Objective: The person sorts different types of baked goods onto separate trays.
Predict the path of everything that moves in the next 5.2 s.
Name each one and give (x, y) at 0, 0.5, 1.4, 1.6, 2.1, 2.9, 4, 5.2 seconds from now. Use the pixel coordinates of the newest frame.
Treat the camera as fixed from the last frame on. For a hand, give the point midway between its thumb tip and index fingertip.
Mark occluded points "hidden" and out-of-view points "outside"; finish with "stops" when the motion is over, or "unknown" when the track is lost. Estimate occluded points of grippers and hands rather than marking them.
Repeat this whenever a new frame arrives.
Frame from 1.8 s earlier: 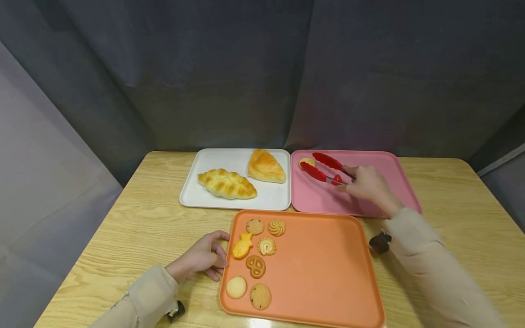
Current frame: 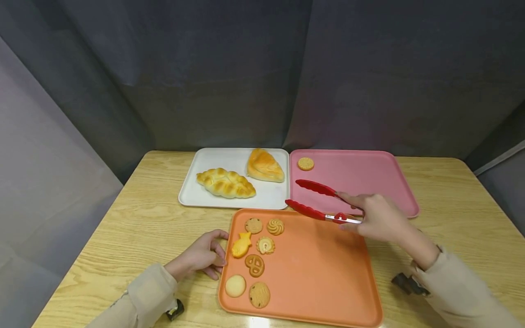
red kitchen tongs: (331, 208) (328, 221) (320, 234) (318, 234) (316, 234) (316, 233) (328, 223) (335, 195)
swirl butter cookie: (276, 227) (276, 227) (276, 227) (276, 227) (276, 227) (275, 226) (289, 212) (304, 180)
right hand: (343, 209) (338, 220) (327, 232) (325, 231) (323, 231) (322, 233) (337, 224) (345, 198)

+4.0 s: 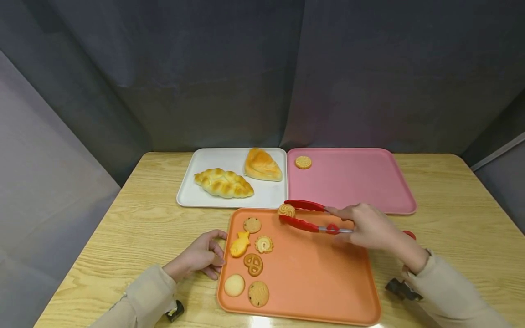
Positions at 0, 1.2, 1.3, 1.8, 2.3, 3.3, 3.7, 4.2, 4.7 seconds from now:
red kitchen tongs: (326, 221) (332, 193) (332, 192) (330, 190) (330, 189) (336, 198) (335, 206) (328, 222) (322, 234)
swirl butter cookie: (286, 210) (302, 178) stops
right hand: (335, 222) (342, 196) (342, 195) (341, 193) (341, 192) (348, 198) (345, 207) (337, 221) (331, 231)

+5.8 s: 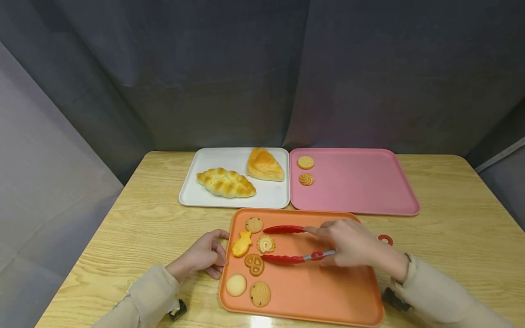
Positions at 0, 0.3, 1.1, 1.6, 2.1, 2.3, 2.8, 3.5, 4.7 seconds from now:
red kitchen tongs: (312, 248) (311, 247) (313, 244) (320, 237) (329, 229) (333, 224) (342, 214) (346, 206) (349, 209)
lion-face cookie: (266, 244) (266, 244) (267, 239) (273, 229) (283, 218) (287, 211) (298, 200) (308, 194) (307, 195)
right hand: (318, 244) (317, 243) (320, 241) (328, 236) (337, 227) (342, 224) (351, 215) (356, 208) (358, 210)

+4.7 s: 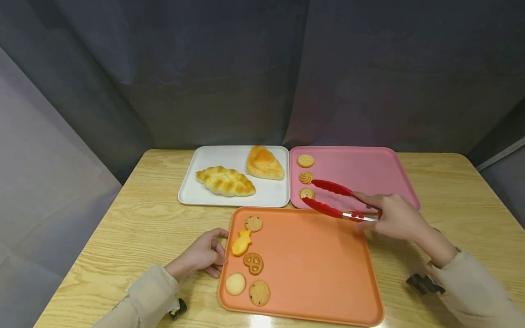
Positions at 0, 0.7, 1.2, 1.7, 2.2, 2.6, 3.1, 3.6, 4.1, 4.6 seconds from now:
red kitchen tongs: (349, 208) (334, 221) (318, 222) (303, 224) (297, 224) (293, 224) (293, 224) (300, 223) (314, 215) (329, 206)
small chocolate chip cookie: (253, 223) (253, 223) (253, 223) (253, 223) (253, 223) (253, 223) (254, 222) (260, 219) (274, 209) (289, 197)
right hand: (358, 209) (342, 219) (326, 220) (311, 222) (304, 222) (300, 221) (300, 222) (307, 221) (322, 215) (337, 207)

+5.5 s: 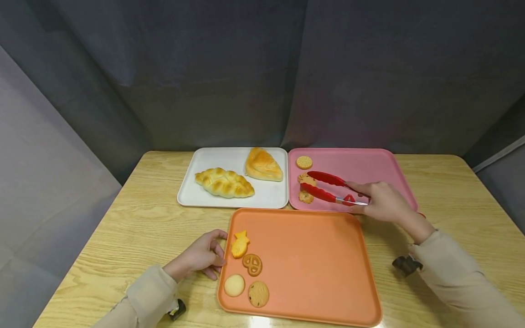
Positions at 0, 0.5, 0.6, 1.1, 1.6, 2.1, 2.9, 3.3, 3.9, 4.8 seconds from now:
red kitchen tongs: (344, 193) (348, 184) (349, 183) (348, 177) (345, 174) (345, 174) (348, 195) (345, 206) (342, 222) (327, 250)
small chocolate chip cookie: (308, 180) (318, 171) (320, 169) (323, 162) stops
right hand: (352, 196) (360, 187) (361, 186) (360, 180) (356, 179) (357, 180) (358, 198) (355, 208) (351, 222) (334, 248)

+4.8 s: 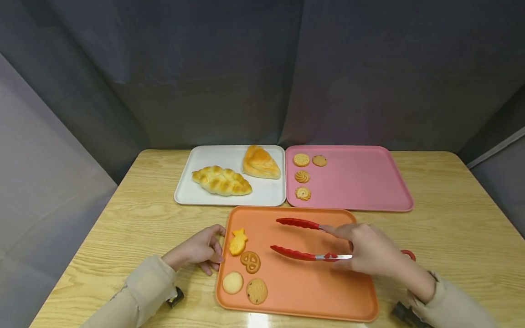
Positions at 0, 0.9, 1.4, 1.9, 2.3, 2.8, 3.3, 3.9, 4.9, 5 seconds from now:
red kitchen tongs: (324, 247) (299, 261) (296, 261) (296, 261) (300, 259) (308, 253) (318, 243) (333, 228) (351, 197) (351, 196)
brown pretzel-shaped cookie: (250, 261) (250, 261) (250, 261) (251, 259) (254, 255) (262, 246) (272, 233) (290, 209) (317, 175) (318, 175)
right hand: (331, 245) (305, 257) (302, 258) (302, 258) (306, 256) (314, 251) (324, 242) (339, 227) (360, 199) (360, 198)

